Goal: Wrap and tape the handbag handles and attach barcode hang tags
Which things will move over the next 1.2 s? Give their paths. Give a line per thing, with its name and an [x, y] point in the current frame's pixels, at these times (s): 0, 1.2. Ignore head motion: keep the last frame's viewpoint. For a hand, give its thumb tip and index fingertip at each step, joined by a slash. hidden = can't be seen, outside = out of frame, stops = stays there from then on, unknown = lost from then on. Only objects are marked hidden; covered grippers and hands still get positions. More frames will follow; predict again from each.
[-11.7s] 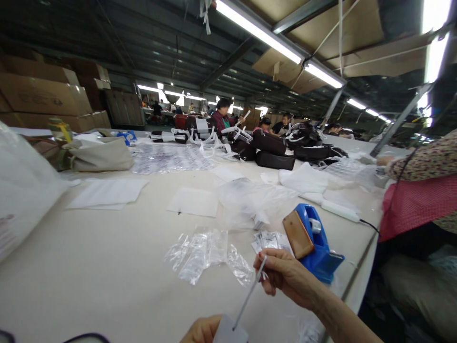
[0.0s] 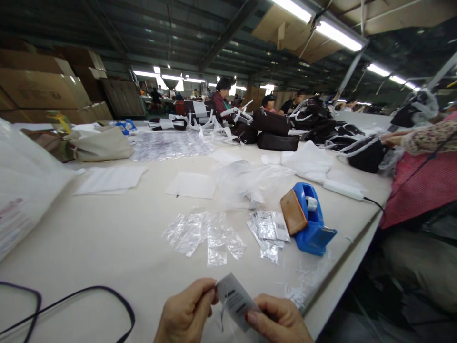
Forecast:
left hand: [217, 293]/[223, 292] [221, 290]/[221, 302]
right hand: [248, 316]/[241, 321] [250, 322]/[243, 312]

